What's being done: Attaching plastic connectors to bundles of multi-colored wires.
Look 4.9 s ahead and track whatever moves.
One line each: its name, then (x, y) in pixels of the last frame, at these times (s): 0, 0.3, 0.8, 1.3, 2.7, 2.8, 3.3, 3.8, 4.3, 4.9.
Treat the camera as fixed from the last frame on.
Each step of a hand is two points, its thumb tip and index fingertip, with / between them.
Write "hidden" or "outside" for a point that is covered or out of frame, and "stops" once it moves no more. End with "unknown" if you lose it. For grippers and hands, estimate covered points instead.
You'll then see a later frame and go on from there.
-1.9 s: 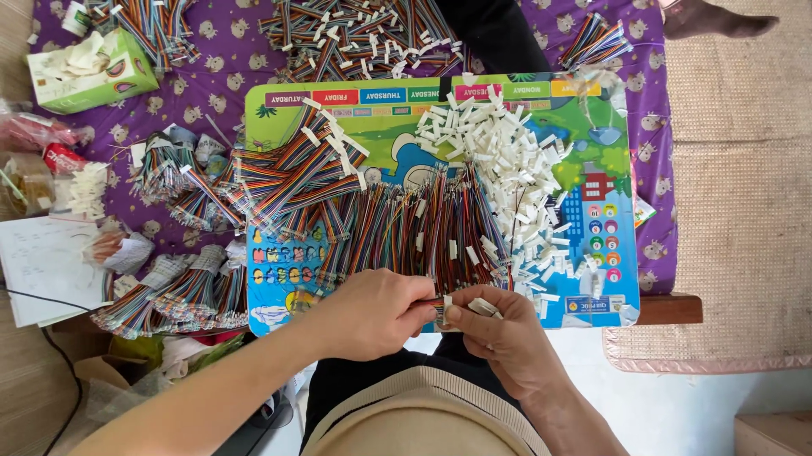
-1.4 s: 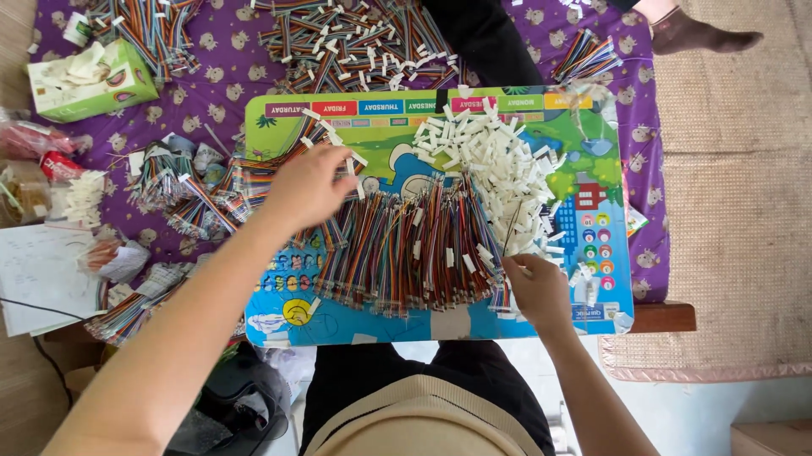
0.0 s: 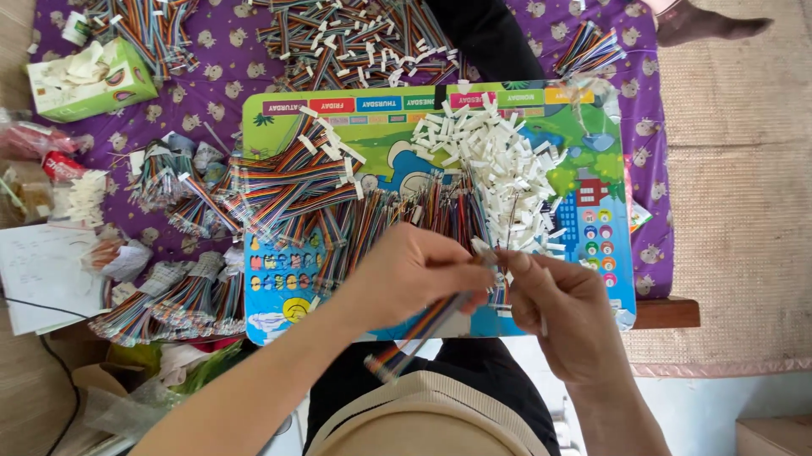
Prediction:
multi-colored wire bundle: (425, 324) (425, 332) (426, 340) (411, 345) (398, 331) (395, 336) (394, 340) (375, 339) stops
handful of white plastic connectors: (542, 319) (531, 310) (526, 320) (519, 325) (498, 314) (494, 315) (502, 325) (511, 331) stops
left hand: (494, 276)/(484, 299) (481, 295)/(492, 300) (478, 304)/(488, 307) (471, 306)/(482, 307) (460, 297)/(463, 313) (462, 313)/(470, 322) (461, 331)/(464, 341) (448, 339)/(442, 353) (445, 338)/(439, 352) (445, 339)/(433, 353)
right hand: (516, 261)/(492, 260) (495, 266)/(522, 315) (497, 274)/(512, 323) (493, 274)/(500, 317) (500, 282)/(460, 260) (487, 284)/(459, 263) (470, 327)/(459, 302) (472, 325)/(461, 309) stops

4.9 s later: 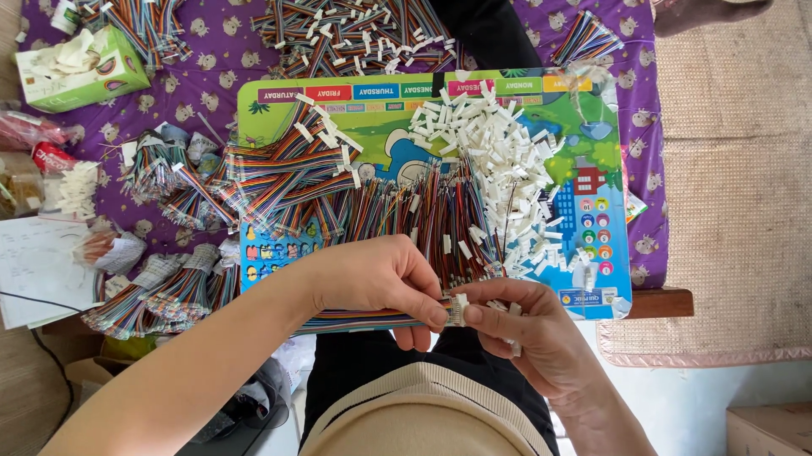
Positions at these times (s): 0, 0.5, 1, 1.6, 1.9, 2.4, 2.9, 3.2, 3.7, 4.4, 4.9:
multi-colored wire bundle: (370, 320) (374, 324) (389, 314) (421, 297) (420, 297) (415, 298) (277, 191) (285, 189) stops
multi-colored wire bundle: hidden hidden hidden hidden hidden hidden (494, 249) (489, 236) (489, 258) (489, 252) (478, 240)
handful of white plastic connectors: (507, 317) (504, 318) (501, 306) (505, 306) (495, 308) (485, 311) (499, 318) (508, 323) (524, 331) (522, 362) hidden
white plastic connector: (461, 309) (457, 314) (456, 303) (463, 297) (453, 297) (444, 296) hidden hidden hidden hidden hidden
left hand: (446, 322)/(434, 336) (444, 330)/(435, 339) (451, 312)/(439, 334) (442, 306)/(424, 323) (440, 300)/(406, 312) (431, 306)/(406, 317) (315, 154)/(310, 156) (400, 198)/(404, 189) (475, 284)/(485, 312) (478, 286)/(496, 310) (471, 296)/(479, 318)
right hand: (470, 315)/(461, 297) (463, 320)/(456, 307) (459, 310)/(459, 298) (465, 304)/(462, 292) (454, 303)/(454, 292) (446, 305)/(448, 292) (512, 265)/(502, 274) (502, 252)/(496, 273) (497, 307)/(522, 336) (484, 319)/(485, 333) (473, 304)/(462, 313)

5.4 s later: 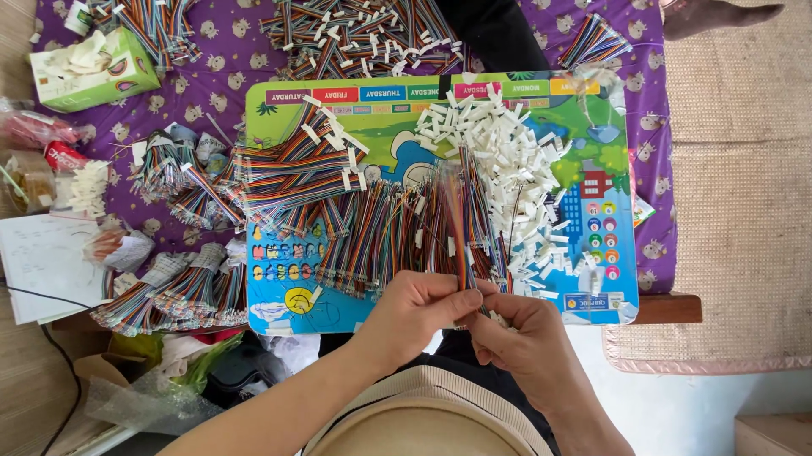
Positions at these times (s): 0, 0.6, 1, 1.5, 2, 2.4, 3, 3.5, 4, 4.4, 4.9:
multi-colored wire bundle: (458, 241) (442, 231) (445, 233) (445, 245) (442, 331) (439, 335) (446, 352) (445, 355) (433, 351) (426, 318) (435, 319)
handful of white plastic connectors: hidden hidden hidden hidden hidden hidden hidden hidden hidden (518, 305) (541, 316)
left hand: (481, 298)/(488, 315) (480, 275)/(434, 301) (473, 260)/(487, 273) (439, 197)/(457, 212) (505, 280)/(481, 316) (491, 289)/(488, 309) (491, 302)/(496, 316) (496, 309)/(492, 330) (498, 299)/(500, 317) (479, 274)/(488, 282) (497, 297)/(494, 317)
right hand: (470, 315)/(475, 347) (470, 305)/(459, 321) (467, 310)/(471, 334) (473, 322)/(454, 332) (496, 254)/(478, 259) (499, 257)/(477, 263) (501, 272)/(506, 311) (505, 277)/(502, 313) (500, 276)/(475, 278) (529, 266)/(469, 247) (493, 314)/(487, 305)

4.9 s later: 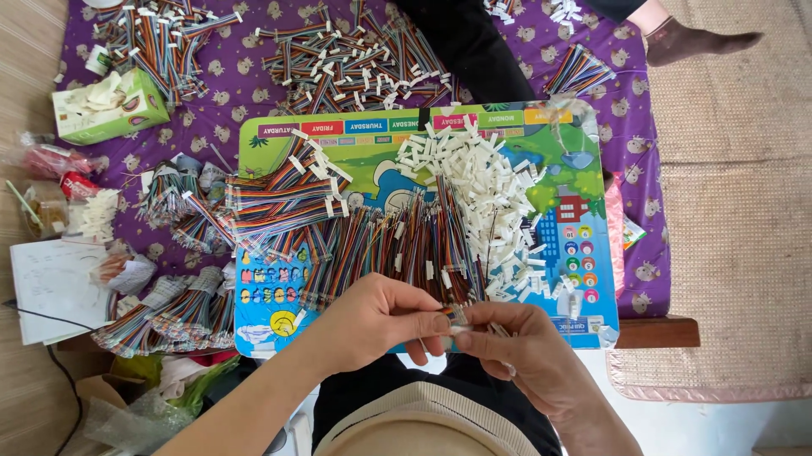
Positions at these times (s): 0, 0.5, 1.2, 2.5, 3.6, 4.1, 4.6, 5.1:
multi-colored wire bundle: (396, 345) (396, 357) (374, 352) (377, 358) (407, 338) (414, 317) (374, 304) (276, 227)
handful of white plastic connectors: (502, 342) (500, 341) (511, 363) (502, 356) (492, 346) (495, 328) hidden hidden
white plastic connector: (458, 332) (451, 332) (456, 337) (452, 348) (444, 338) (451, 320) (427, 293) (328, 211)
left hand: (449, 323)/(449, 343) (452, 361)/(449, 376) (441, 350)/(431, 366) (440, 358)/(431, 369) (432, 343)/(416, 371) (434, 325)/(413, 346) (416, 308)/(408, 319) (398, 235)/(400, 217)
right hand: (456, 340)/(452, 331) (457, 341)/(446, 330) (465, 343)/(452, 334) (457, 350)/(448, 344) (441, 342)/(439, 342) (455, 324)/(453, 316) (452, 310)/(448, 308) (478, 318)/(490, 315)

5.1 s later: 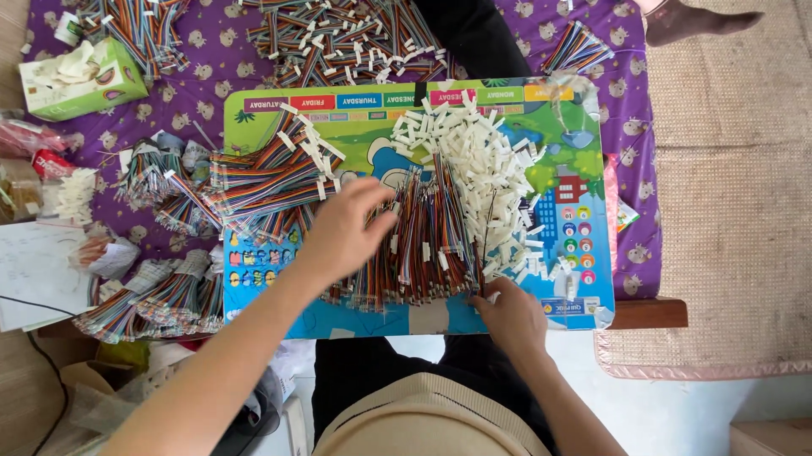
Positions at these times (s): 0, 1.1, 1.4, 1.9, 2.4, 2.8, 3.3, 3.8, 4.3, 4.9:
multi-colored wire bundle: (473, 247) (485, 232) (477, 238) (442, 271) (427, 342) (429, 341) (425, 340) (427, 345) (417, 343) (422, 328)
left hand: (394, 215)/(396, 197) (486, 279)/(498, 268) (485, 287)/(496, 284) (452, 217)/(469, 212) (482, 310)/(491, 316) (484, 313)/(484, 318) (479, 312)/(479, 320) (478, 315)/(485, 318) (472, 308)/(477, 317) (473, 301)/(482, 311)
right hand: (475, 300)/(486, 297) (478, 303)/(485, 329) (470, 308)/(488, 345) (454, 344)/(439, 341) (494, 272)/(466, 276) (499, 280)/(471, 286) (498, 286)/(512, 335) (497, 285)/(513, 343) (483, 286)/(470, 301) (483, 275)/(474, 297)

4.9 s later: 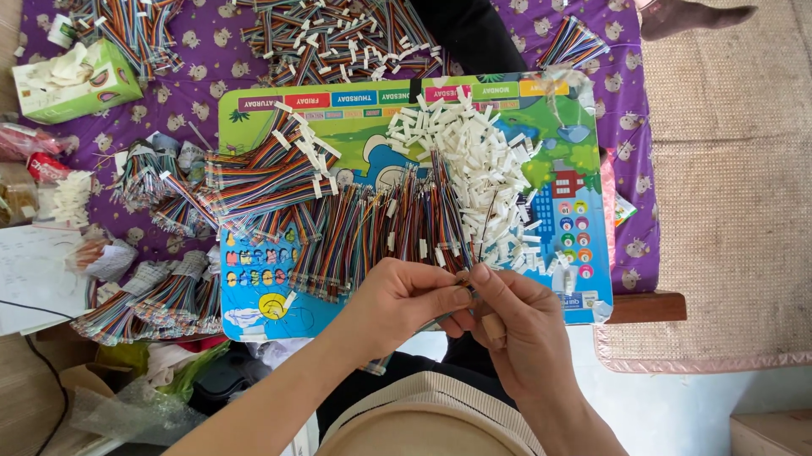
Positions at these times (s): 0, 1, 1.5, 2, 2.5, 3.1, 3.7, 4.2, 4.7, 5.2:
multi-colored wire bundle: (419, 324) (400, 340) (392, 335) (387, 335) (384, 341) (380, 346) (377, 337) stops
handful of white plastic connectors: hidden (488, 310) (483, 303) (480, 321) (496, 339) (502, 320) stops
white plastic connector: hidden hidden hidden (461, 308) (458, 313) (460, 314) (464, 321) stops
left hand: (469, 297)/(478, 307) (453, 327)/(459, 337) (446, 314)/(454, 323) (445, 314)/(454, 323) (447, 320)/(449, 336) (449, 336)/(446, 350) (448, 332)/(442, 350) (447, 332)/(437, 351) stops
right hand: (479, 270)/(470, 293) (471, 296)/(469, 276) (468, 305)/(457, 276) (445, 317)/(429, 319) (468, 307)/(449, 297) (469, 319)/(456, 304) (473, 327)/(461, 312) stops

